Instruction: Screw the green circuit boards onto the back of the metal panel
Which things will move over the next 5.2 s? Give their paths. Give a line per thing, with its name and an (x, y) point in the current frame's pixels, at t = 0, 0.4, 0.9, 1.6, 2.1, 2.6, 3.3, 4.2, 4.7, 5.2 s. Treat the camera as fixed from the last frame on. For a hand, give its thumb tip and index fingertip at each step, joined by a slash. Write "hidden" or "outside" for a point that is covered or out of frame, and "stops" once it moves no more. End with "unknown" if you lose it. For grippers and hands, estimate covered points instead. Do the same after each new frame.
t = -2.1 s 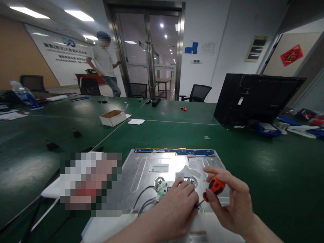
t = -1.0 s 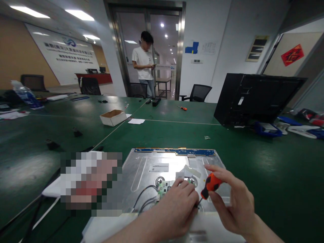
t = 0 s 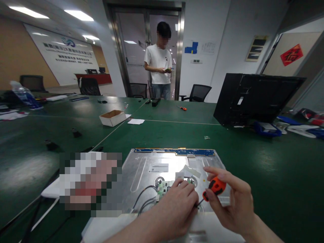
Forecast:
orange and black screwdriver: (213, 189) (210, 186) (207, 183) (208, 185) (214, 190) stops
right hand: (210, 192)/(216, 178) (210, 191)/(214, 177) (213, 188)/(210, 173) (214, 191)/(212, 175) (211, 193)/(218, 178) (211, 191)/(219, 178) (210, 192)/(218, 177) (210, 193)/(217, 179) (209, 192)/(220, 178) (211, 194)/(216, 178)

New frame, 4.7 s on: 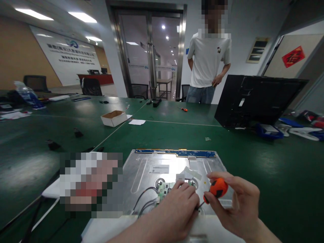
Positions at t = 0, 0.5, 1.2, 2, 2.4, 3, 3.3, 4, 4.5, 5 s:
orange and black screwdriver: (215, 191) (214, 191) (214, 191) (215, 190) (214, 188) (214, 190) (210, 187) (209, 187) (212, 187) (213, 189)
right hand: (210, 195)/(222, 181) (213, 197)/(218, 181) (210, 194)/(218, 179) (213, 193)/(217, 179) (211, 193)/(220, 178) (211, 195)/(219, 179) (215, 192)/(214, 177) (215, 192)/(215, 176) (215, 192)/(216, 178) (211, 194)/(217, 180)

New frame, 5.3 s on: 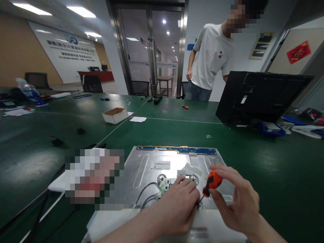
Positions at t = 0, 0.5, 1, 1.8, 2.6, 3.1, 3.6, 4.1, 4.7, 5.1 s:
orange and black screwdriver: (211, 184) (211, 183) (212, 187) (211, 185) (216, 188) (215, 188) (211, 186) (211, 185) (213, 187) (215, 187)

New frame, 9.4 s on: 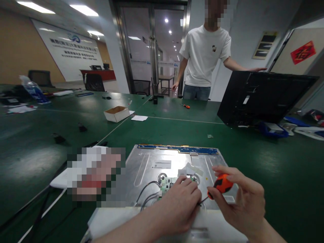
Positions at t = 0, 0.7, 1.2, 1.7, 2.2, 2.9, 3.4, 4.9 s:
orange and black screwdriver: (219, 187) (216, 187) (213, 183) (217, 185) (216, 185) (218, 186) (215, 184) (218, 188)
right hand: (212, 189)/(225, 178) (213, 190)/(223, 178) (218, 189)/(218, 175) (214, 189)/(221, 178) (213, 190)/(225, 178) (213, 190)/(226, 175) (215, 189)/(221, 175) (214, 190)/(221, 177)

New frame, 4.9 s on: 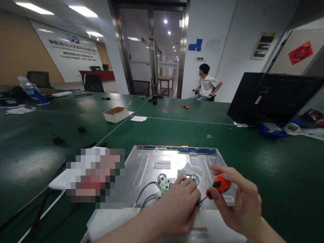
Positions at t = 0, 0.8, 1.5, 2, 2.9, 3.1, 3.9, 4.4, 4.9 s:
orange and black screwdriver: (217, 188) (212, 183) (211, 183) (214, 186) (213, 189) (211, 185) (216, 191) (216, 190) (218, 192)
right hand: (213, 190)/(220, 176) (217, 188)/(216, 174) (220, 189)/(213, 172) (215, 193)/(215, 174) (209, 192)/(211, 178) (216, 190)/(210, 173) (212, 192)/(211, 177) (211, 192)/(212, 177) (211, 190)/(214, 179)

